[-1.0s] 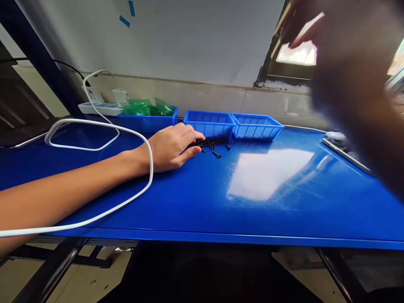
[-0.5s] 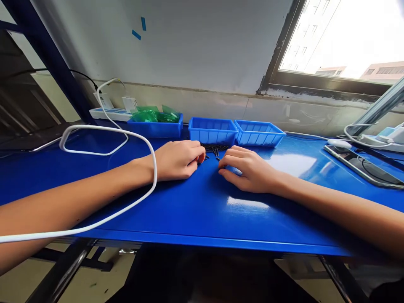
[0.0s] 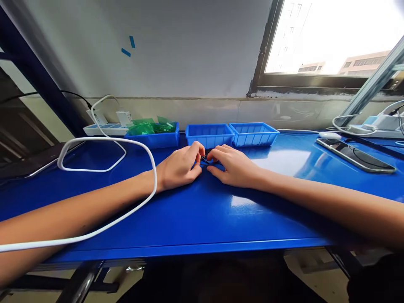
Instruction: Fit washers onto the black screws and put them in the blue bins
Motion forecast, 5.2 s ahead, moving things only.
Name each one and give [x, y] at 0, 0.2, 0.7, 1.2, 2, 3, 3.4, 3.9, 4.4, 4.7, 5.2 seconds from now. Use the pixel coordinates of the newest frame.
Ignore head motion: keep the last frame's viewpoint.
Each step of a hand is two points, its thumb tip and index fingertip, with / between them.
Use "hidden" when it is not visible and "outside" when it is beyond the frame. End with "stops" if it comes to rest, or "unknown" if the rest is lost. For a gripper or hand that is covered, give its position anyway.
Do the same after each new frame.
left hand: [196, 165]/[201, 158] [198, 165]/[203, 157] [203, 167]/[202, 168] [203, 165]/[201, 168] [204, 166]/[199, 169] [204, 165]/[198, 170] [205, 165]/[198, 170] [205, 166]/[198, 171] [206, 166]/[197, 172] [206, 168]/[198, 172] [205, 164]/[195, 172]
right hand: [206, 168]/[205, 164] [209, 167]/[206, 168] [212, 164]/[210, 168] [211, 164]/[209, 167] [210, 163]/[210, 168] [211, 166]/[209, 164] [212, 165]/[210, 165] [210, 163]/[212, 169] [212, 164]/[210, 165] [210, 164]/[210, 168] [212, 164]/[209, 164]

